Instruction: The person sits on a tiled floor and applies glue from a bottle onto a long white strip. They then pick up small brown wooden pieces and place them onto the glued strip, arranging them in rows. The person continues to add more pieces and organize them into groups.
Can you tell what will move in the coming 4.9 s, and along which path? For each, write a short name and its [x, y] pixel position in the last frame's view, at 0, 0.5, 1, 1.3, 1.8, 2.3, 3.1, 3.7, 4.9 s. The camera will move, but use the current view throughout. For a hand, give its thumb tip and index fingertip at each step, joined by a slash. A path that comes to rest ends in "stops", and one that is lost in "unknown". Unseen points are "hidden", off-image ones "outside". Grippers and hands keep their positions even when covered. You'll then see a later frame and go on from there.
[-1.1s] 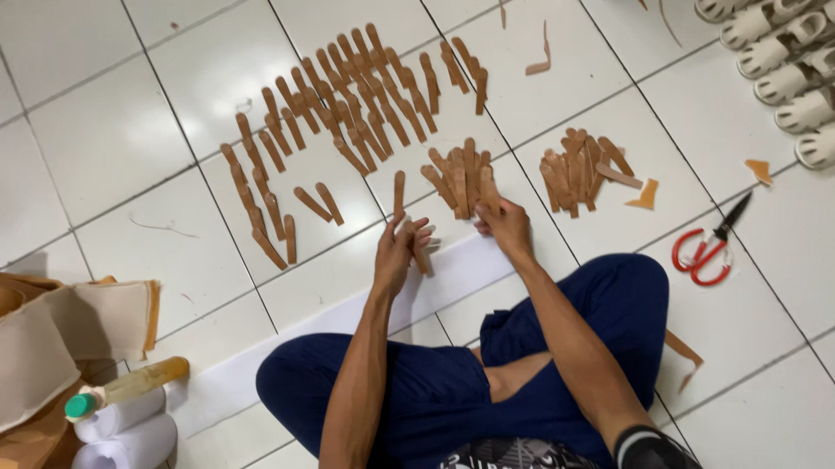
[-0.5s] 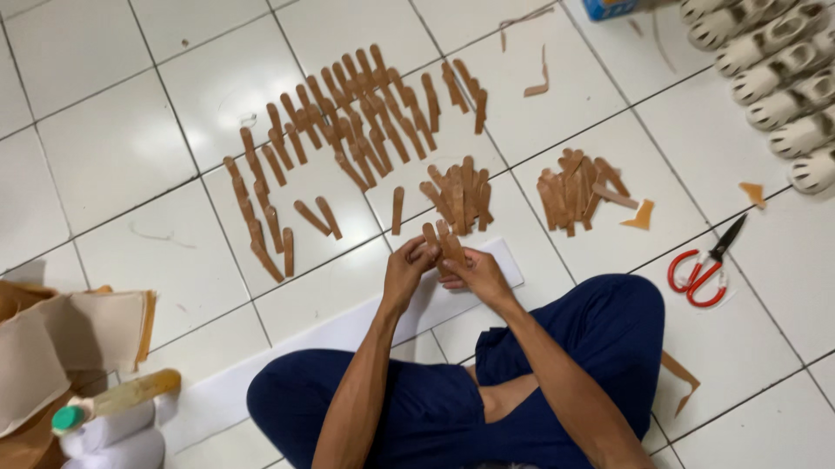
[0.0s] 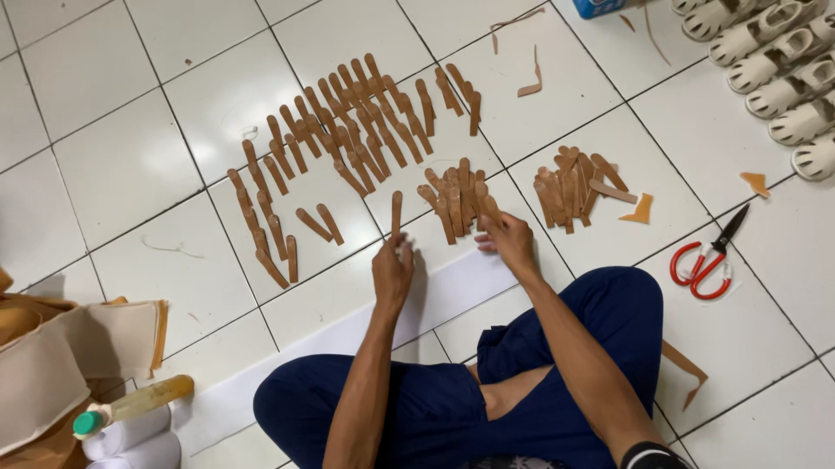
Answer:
brown rounded strip: [397, 212] [434, 236] [441, 220] hidden hidden hidden hidden hidden hidden
small bunch of brown strips: [489, 208] [479, 233] [497, 235] [477, 248] [604, 183] hidden hidden hidden hidden
pair of brown strips: [322, 224] [322, 224] [322, 224] [322, 224] [322, 224] [322, 224] [343, 217] [335, 227] [326, 224]
handful of brown strips: [282, 263] [282, 263] [282, 263] [282, 263] [282, 263] [282, 263] [282, 263] [282, 263] [276, 231]
left hand: [409, 244]/[404, 232] [435, 250]/[434, 245] [440, 225]/[428, 215] [472, 243]/[463, 232] [417, 269]/[415, 261] [381, 260]/[379, 255] [346, 223]/[339, 218] [276, 235]/[279, 246] [293, 240]/[289, 241]
right hand: [485, 220]/[482, 220] [478, 250]/[471, 249] [493, 246]/[485, 244] [485, 251]/[472, 251] [599, 194]/[602, 184] [592, 184]/[593, 151] [510, 187]/[518, 173] [331, 236]/[336, 241] [335, 244]/[338, 222]

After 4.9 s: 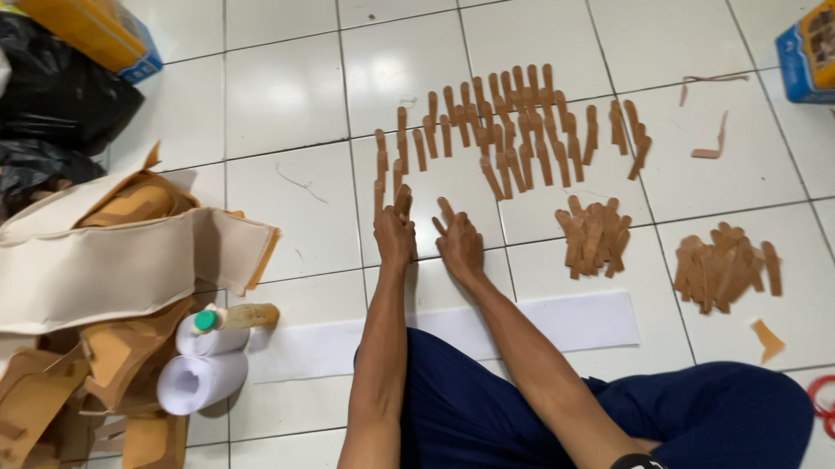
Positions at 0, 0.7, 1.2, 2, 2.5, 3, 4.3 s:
pair of brown strips: [445, 215] [537, 257] [721, 284] hidden hidden hidden hidden
handful of brown strips: [402, 205] [409, 207] [411, 211] [541, 275] [532, 276] [530, 270] [535, 240]
brown rounded strip: hidden hidden hidden [557, 266] [578, 276] [564, 252] hidden
left hand: [407, 219]/[403, 218] [410, 210]/[412, 218] [406, 214]/[405, 215] [548, 287]/[535, 288] [539, 284]/[533, 284] [536, 279]/[531, 274] [529, 252]/[518, 233]
right hand: [443, 237]/[454, 217] [536, 262]/[537, 249] [702, 287]/[717, 284] [562, 275]/[549, 271] [586, 273]/[584, 265] [536, 300]/[540, 286] [557, 261]/[578, 242]

